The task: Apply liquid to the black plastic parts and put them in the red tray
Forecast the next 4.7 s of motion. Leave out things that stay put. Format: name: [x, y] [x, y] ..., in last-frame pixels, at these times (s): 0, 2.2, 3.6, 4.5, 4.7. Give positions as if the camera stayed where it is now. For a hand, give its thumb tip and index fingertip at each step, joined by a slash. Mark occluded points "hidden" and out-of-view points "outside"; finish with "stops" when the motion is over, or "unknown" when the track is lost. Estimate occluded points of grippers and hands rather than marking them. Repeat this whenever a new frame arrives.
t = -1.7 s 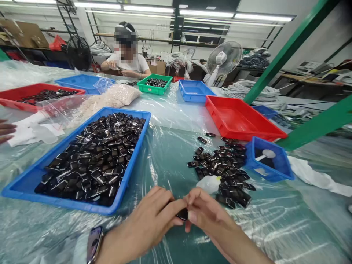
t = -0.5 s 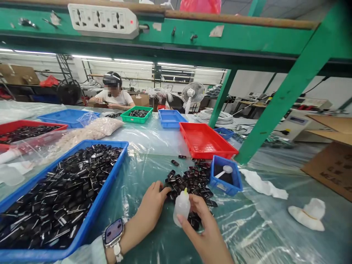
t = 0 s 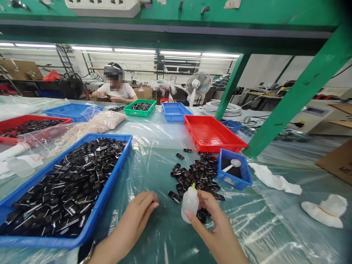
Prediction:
translucent squeeze bottle with yellow nozzle: [190, 205] hidden [172, 215] [172, 217] [177, 211]
small glossy black plastic part: hidden [146, 233] [148, 226] [149, 228] [141, 208]
left hand: [155, 202]/[158, 210] [150, 238]/[158, 228] [146, 232]/[157, 215] [144, 230]/[155, 215] [139, 212]/[150, 205]

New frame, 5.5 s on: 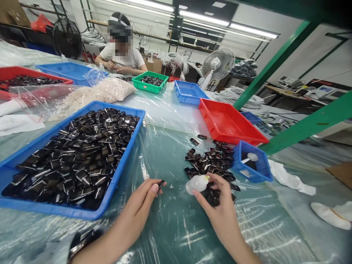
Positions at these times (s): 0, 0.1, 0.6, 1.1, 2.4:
translucent squeeze bottle with yellow nozzle: [197, 184] [198, 183] [198, 183] [198, 183] [208, 183]
small glossy black plastic part: [161, 184] [161, 184] [164, 194] [165, 196] hidden
left hand: [158, 184]/[166, 184] [158, 184]/[166, 187] [164, 196]/[172, 190] [165, 200]/[173, 191] [173, 178]/[180, 171]
right hand: [199, 188]/[207, 178] [203, 193]/[210, 189] [178, 191]/[168, 191] [178, 196]/[175, 199] [203, 185]/[206, 176]

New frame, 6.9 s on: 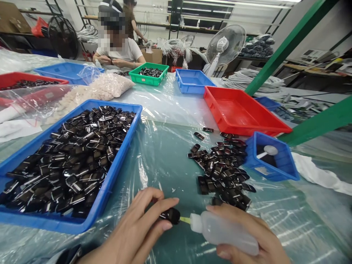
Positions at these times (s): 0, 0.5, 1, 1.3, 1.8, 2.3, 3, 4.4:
translucent squeeze bottle with yellow nozzle: [224, 232] [223, 228] [221, 224] [201, 188] [185, 176] [185, 176] [185, 176] [248, 186]
small glossy black plastic part: [171, 216] [170, 220] [166, 210] [155, 188] [156, 191] [164, 207] [167, 217] hidden
small glossy black plastic part: [202, 185] [202, 185] [202, 185] [202, 185] [202, 185] [202, 185] [202, 185] [209, 192]
left hand: [167, 219]/[179, 204] [169, 225]/[179, 209] [163, 213]/[172, 197] [152, 188]/[162, 185] [155, 195]/[165, 187] [163, 212]/[172, 202] [164, 222]/[175, 207] [216, 190]/[213, 183]

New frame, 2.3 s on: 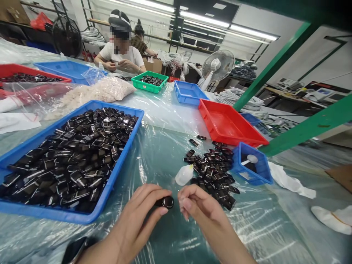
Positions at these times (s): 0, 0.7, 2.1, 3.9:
translucent squeeze bottle with yellow nozzle: [184, 175] [184, 175] [240, 186] hidden
small glossy black plastic part: [166, 202] [169, 209] hidden hidden
small glossy black plastic part: [194, 182] [194, 182] [203, 190] [169, 206]
left hand: [164, 206]/[172, 198] [166, 213]/[176, 201] [209, 190]/[206, 184] [168, 212]/[177, 201]
right hand: [182, 195]/[180, 203] [180, 202]/[179, 213] [234, 181]/[224, 168] unknown

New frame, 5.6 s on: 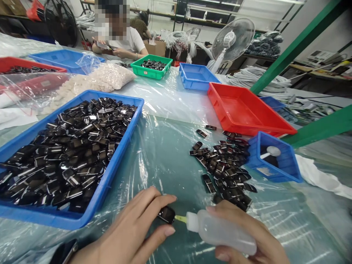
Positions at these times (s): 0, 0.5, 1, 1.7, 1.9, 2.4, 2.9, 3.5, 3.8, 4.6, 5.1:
translucent squeeze bottle with yellow nozzle: hidden [222, 232] [221, 234] [219, 232] [219, 232] [218, 228] [199, 181] [193, 179] [193, 179] [193, 179] [237, 178]
small glossy black plastic part: [167, 215] [166, 222] [166, 225] [166, 223] [166, 223] [167, 221] [151, 189] [156, 197] [164, 210] [99, 154] hidden
left hand: [170, 223]/[177, 200] [171, 232]/[179, 210] [171, 237]/[178, 217] [172, 233]/[178, 217] [173, 230]/[179, 217] [171, 227]/[177, 214] [152, 190]/[159, 187] [155, 202]/[167, 190] [160, 214]/[173, 199] [106, 177]/[108, 136] [191, 162]/[190, 154]

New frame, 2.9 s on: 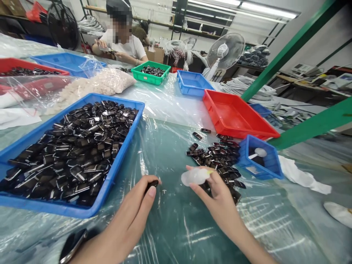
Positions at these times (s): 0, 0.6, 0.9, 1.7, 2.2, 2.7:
translucent squeeze bottle with yellow nozzle: [195, 177] [190, 176] [190, 176] [190, 176] [227, 173] [220, 189]
small glossy black plastic part: [152, 184] [158, 191] [165, 201] [114, 149] hidden hidden
left hand: [153, 184]/[160, 182] [156, 195]/[167, 184] [161, 204]/[173, 191] [120, 168]/[121, 135] [188, 161]/[187, 154] [185, 168]/[184, 160]
right hand: [192, 181]/[194, 172] [167, 193]/[162, 200] [171, 205]/[173, 207] [198, 187]/[217, 167] [225, 170]/[221, 159] [220, 186]/[212, 173]

